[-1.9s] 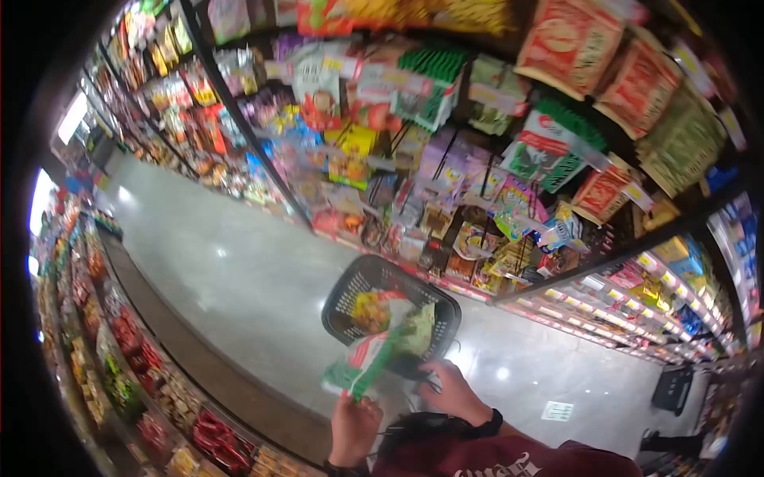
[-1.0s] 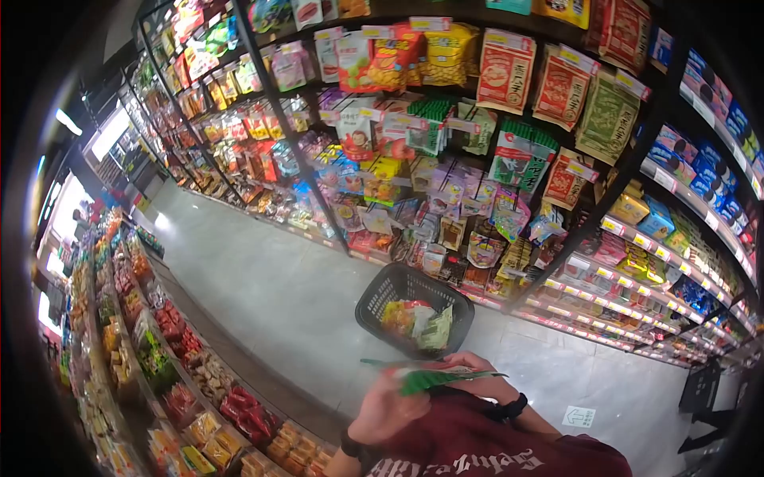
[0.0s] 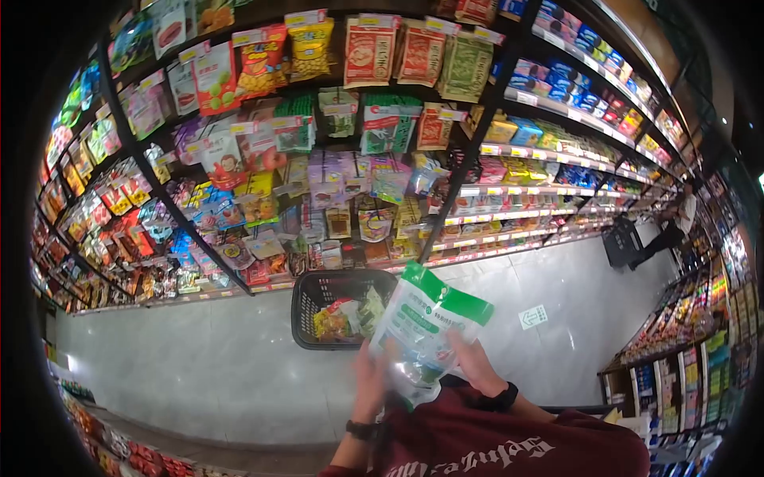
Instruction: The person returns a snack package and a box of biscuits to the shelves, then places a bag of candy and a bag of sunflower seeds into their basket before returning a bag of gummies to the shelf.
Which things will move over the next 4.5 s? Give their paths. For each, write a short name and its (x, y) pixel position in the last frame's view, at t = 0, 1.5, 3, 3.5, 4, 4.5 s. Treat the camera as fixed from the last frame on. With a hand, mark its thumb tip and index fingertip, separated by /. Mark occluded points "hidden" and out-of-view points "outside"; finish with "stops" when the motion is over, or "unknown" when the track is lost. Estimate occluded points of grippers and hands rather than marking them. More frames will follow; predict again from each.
green and white sunflower seed bag: (426, 334) (532, 276) (496, 203) (467, 179) (412, 163) (398, 155)
left hand: (381, 356)/(368, 342) (498, 291)/(498, 293) (485, 203)/(489, 207) (466, 196)/(468, 202) (403, 181)/(406, 184) (379, 173)/(381, 176)
right hand: (453, 331)/(441, 330) (554, 280)/(542, 280) (500, 198)/(483, 181) (487, 178)/(476, 171) (434, 165)/(428, 161) (416, 154)/(414, 150)

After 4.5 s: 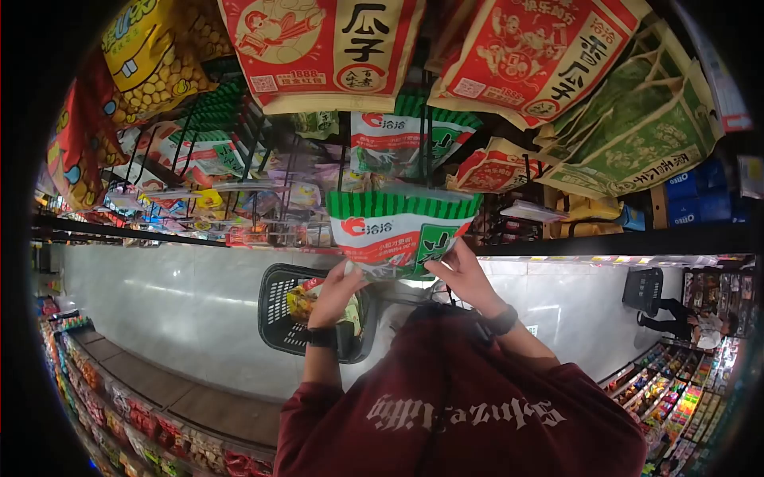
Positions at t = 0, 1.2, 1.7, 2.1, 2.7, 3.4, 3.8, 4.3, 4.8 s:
green and white sunflower seed bag: (400, 236) (405, 162) (400, 169) stops
left hand: (358, 266)/(365, 255) (366, 192)/(367, 190) (354, 263)/(330, 247) (408, 317)/(388, 295) (382, 447)/(387, 447) (382, 460)/(384, 457) (377, 465)/(382, 465) outside/(340, 476) (262, 448)/(265, 449)
right hand: (429, 264)/(433, 238) (441, 185)/(442, 177) (477, 267)/(461, 264) (501, 317)/(483, 313) (523, 320)/(519, 321) (475, 377)/(471, 372) (477, 391)/(478, 389) (319, 370)/(321, 369) (408, 381)/(409, 379)

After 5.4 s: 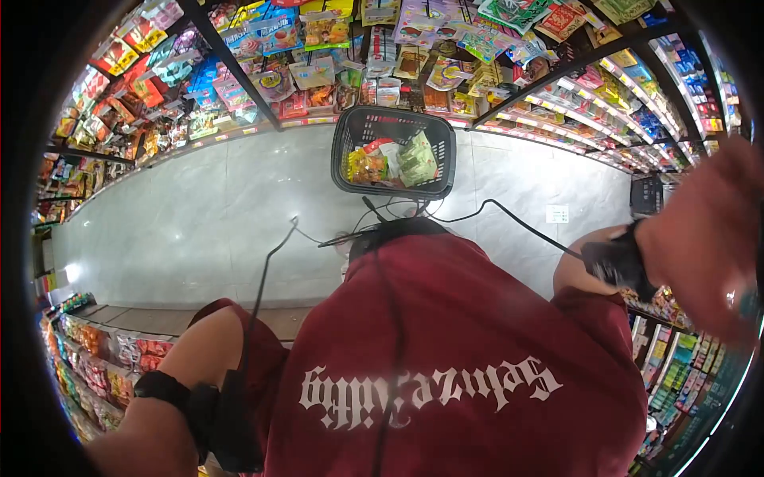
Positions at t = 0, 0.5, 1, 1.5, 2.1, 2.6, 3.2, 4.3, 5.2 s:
purple gummy candy bag: hidden hidden (388, 182) (388, 182) (388, 182) (388, 182) (388, 182) (387, 168) (250, 193)

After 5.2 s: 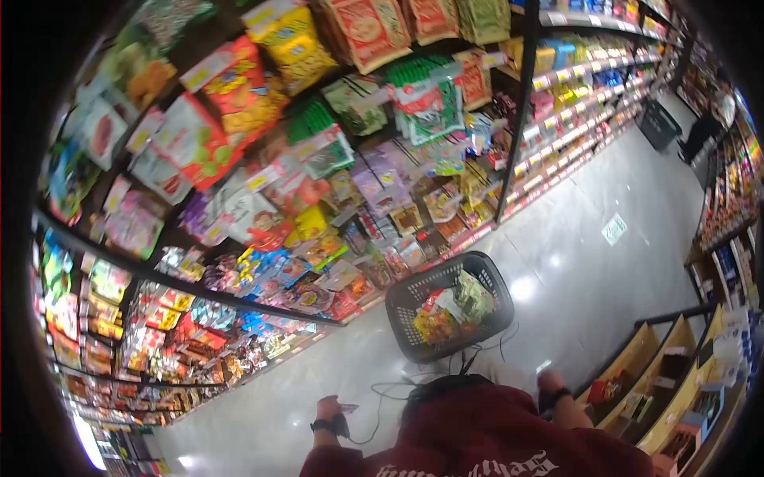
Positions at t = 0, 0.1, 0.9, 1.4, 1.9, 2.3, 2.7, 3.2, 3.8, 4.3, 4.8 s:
purple gummy candy bag: (343, 407) (338, 411) (403, 433) (450, 445) (541, 374) (560, 374) (512, 396) (450, 424) (453, 429) (531, 409) (602, 378)
left hand: (338, 406)/(338, 397) (335, 419)/(333, 413) (401, 453)/(400, 447) (412, 471)/(403, 455) (533, 429)/(511, 404) (578, 414)/(552, 387) (524, 442)/(500, 413) (449, 463)/(431, 432) (448, 469)/(431, 445) (541, 452)/(522, 430) (605, 416)/(581, 398)
right hand: (537, 384)/(537, 382) (544, 408)/(545, 406) (480, 419)/(471, 399) (467, 460)/(466, 445) (568, 402)/(556, 395) (585, 398)/(574, 391) (531, 429)/(523, 411) (454, 469)/(454, 446) (459, 469)/(458, 447) (546, 445)/(556, 401) (615, 402)/(604, 395)

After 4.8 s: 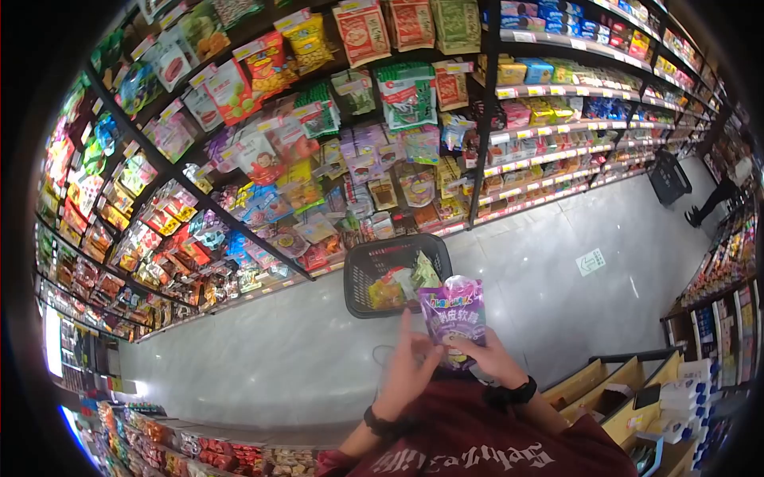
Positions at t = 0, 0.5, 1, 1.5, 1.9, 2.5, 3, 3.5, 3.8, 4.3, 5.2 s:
purple gummy candy bag: (455, 320) (510, 282) (497, 227) (544, 199) (573, 185) (526, 195) (467, 225) (490, 241) (510, 227) (550, 198) (502, 249)
left hand: (442, 352)/(417, 316) (498, 309)/(491, 281) (485, 244)/(479, 230) (539, 212)/(524, 201) (569, 201)/(556, 188) (521, 218)/(503, 213) (467, 259)/(456, 256) (482, 268)/(472, 266) (508, 232)/(502, 234) (546, 197)/(540, 194) (503, 255)/(496, 253)
right hand: (455, 340)/(447, 331) (502, 308)/(501, 298) (486, 256)/(495, 247) (540, 222)/(540, 217) (570, 204)/(565, 198) (531, 217)/(526, 212) (481, 243)/(477, 237) (494, 221)/(487, 219) (514, 214)/(509, 217) (553, 188)/(548, 192) (498, 242)/(495, 245)

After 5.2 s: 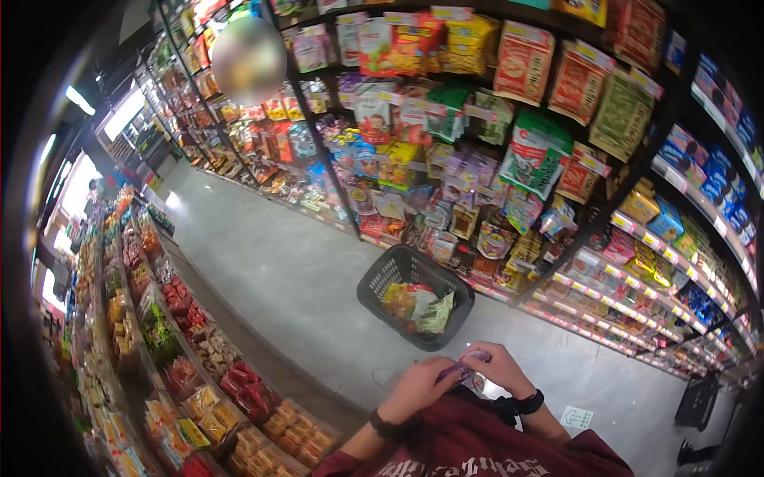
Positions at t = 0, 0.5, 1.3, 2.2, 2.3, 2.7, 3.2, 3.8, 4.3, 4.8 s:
purple gummy candy bag: (463, 368) (334, 358) (304, 244) (283, 229) (280, 235) (281, 252) (322, 305) (393, 385) (336, 326) (271, 243)
left hand: (456, 374)/(456, 367) (320, 358)/(325, 353) (294, 252)/(296, 248) (270, 238)/(277, 232) (269, 243)/(277, 237) (274, 254)/(283, 250) (310, 301)/(321, 299) (381, 379)/(395, 378) (320, 322)/(331, 317) (260, 236)/(266, 234)
right hand: (467, 360)/(464, 359) (330, 354)/(332, 350) (301, 240)/(302, 243) (271, 227)/(275, 228) (269, 231)/(273, 234) (268, 245)/(274, 248) (310, 303)/(316, 303) (405, 388)/(404, 386) (351, 323)/(355, 321) (264, 253)/(281, 245)

